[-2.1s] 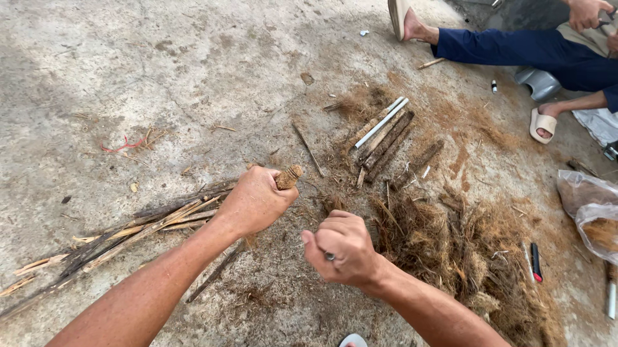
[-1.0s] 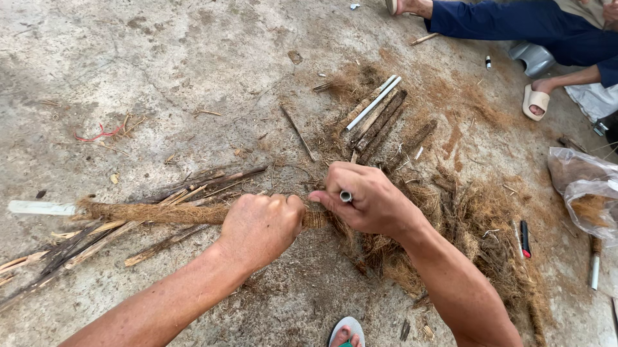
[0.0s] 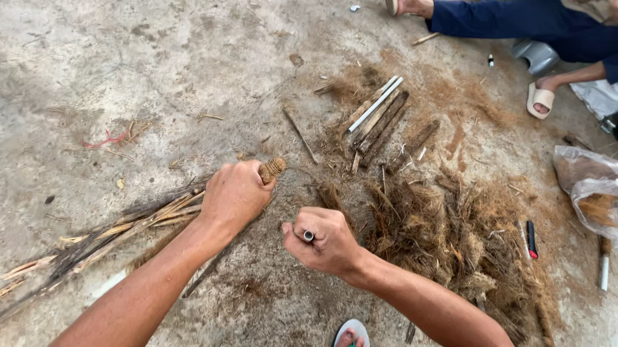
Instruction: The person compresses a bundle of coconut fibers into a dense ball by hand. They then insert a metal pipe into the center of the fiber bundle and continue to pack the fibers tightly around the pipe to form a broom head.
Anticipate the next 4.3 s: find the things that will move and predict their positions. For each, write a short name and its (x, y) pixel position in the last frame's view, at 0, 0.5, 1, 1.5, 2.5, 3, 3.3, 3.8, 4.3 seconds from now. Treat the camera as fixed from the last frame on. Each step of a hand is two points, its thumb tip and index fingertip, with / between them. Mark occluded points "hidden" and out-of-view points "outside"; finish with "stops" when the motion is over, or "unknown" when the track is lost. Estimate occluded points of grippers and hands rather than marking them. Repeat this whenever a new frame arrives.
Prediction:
coconut-fiber-wrapped pipe: (174, 236) (148, 228) (152, 220) (188, 224) (235, 240) (235, 246) (291, 182) (301, 200) (288, 188)
short metal tube: (308, 236) (293, 282) (323, 224) (353, 164) (357, 196) (351, 266) (348, 196) (331, 211) (305, 218)
left hand: (271, 175)/(259, 191) (244, 168)/(235, 176) (258, 188)/(257, 204) (295, 224)/(287, 230) (280, 191)/(274, 200) (291, 182)/(282, 192) (299, 193)/(291, 193) (303, 218)/(305, 199) (280, 194)/(298, 190)
right hand: (285, 231)/(309, 248) (281, 265)/(294, 271) (285, 230)/(319, 248) (317, 154)/(351, 172) (333, 193)/(351, 213) (327, 223)/(342, 246) (314, 195)/(320, 179) (300, 209)/(292, 191) (282, 202)/(292, 168)

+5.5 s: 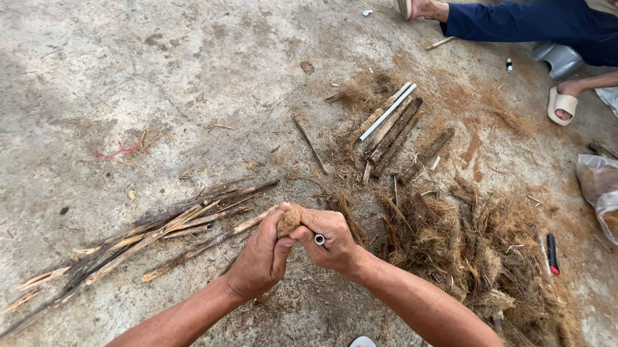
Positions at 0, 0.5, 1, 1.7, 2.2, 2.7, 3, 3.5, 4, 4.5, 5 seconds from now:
coconut-fiber-wrapped pipe: (289, 223) (280, 222) (281, 210) (304, 208) (300, 187) (187, 244) (179, 250) (196, 255) (171, 276) (268, 193) (166, 274)
short metal tube: (320, 239) (318, 239) (349, 279) (319, 318) (338, 288) (330, 302) (345, 302) (364, 224) (339, 238) (316, 274) (328, 264)
left hand: (291, 239)/(284, 205) (282, 235)/(285, 210) (287, 224)/(285, 209) (314, 218)/(309, 207) (306, 197)/(298, 196) (297, 210)/(278, 208) (299, 235)/(285, 230) (306, 269)/(298, 260) (291, 224)/(274, 223) (274, 209)/(264, 213) (276, 229)/(264, 229)
right hand: (293, 233)/(285, 203) (291, 234)/(285, 212) (315, 261)/(336, 271) (286, 301)/(327, 304) (315, 265)/(345, 283) (330, 290)/(337, 290) (328, 273)/(345, 282) (333, 225)/(362, 231) (315, 238)/(334, 253) (296, 264)/(318, 279) (299, 275)/(314, 285)

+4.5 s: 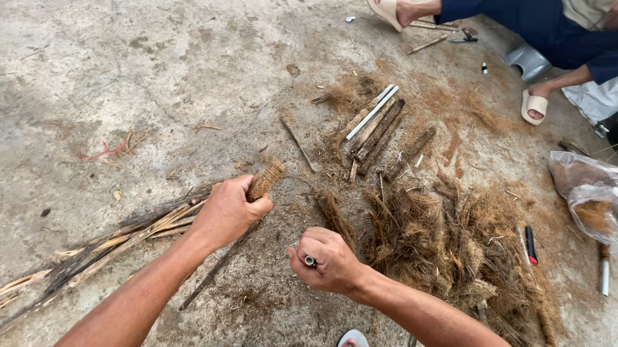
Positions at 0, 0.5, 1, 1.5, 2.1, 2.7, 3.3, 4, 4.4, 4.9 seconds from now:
coconut-fiber-wrapped pipe: (261, 185) (162, 268) (176, 257) (203, 252) (266, 191) (165, 251) (201, 249) (262, 184) (156, 261) (189, 247)
short metal tube: (310, 260) (321, 249) (333, 236) (338, 204) (310, 262) (327, 230) (344, 200) (307, 265) (304, 295) (338, 251)
left hand: (267, 201)/(258, 205) (269, 221)/(257, 222) (290, 246)/(278, 245) (300, 248)/(288, 234) (273, 204)/(263, 201) (277, 221)/(262, 221) (299, 247)/(290, 246) (267, 200)/(257, 205) (264, 206)/(248, 205) (290, 239)/(281, 241)
right hand: (290, 252)/(311, 265) (293, 259)/(309, 267) (307, 223)/(330, 233) (315, 211)/(337, 219) (291, 251)/(313, 265) (303, 248)/(327, 265) (315, 197)/(343, 210) (286, 252)/(308, 265) (293, 270)/(302, 273) (307, 224)/(338, 240)

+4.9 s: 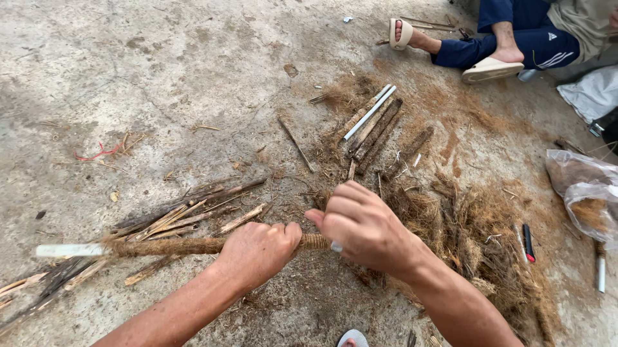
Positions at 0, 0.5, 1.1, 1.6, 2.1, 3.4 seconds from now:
coconut-fiber-wrapped pipe: (188, 246) (204, 246) (270, 193) (174, 253) (207, 240) (308, 201)
short metal tube: (336, 247) (339, 194) (313, 249) (322, 231) (331, 212) (334, 213)
left hand: (289, 238)/(279, 240) (301, 248)/(289, 238) (275, 208)/(264, 200) (267, 218)/(265, 219) (289, 234)/(284, 237) (306, 227)/(308, 187)
right hand: (306, 221)/(336, 236) (312, 203)/(338, 212) (291, 243)/(316, 256) (300, 243)/(304, 251) (309, 232)/(336, 226) (305, 214)/(299, 196)

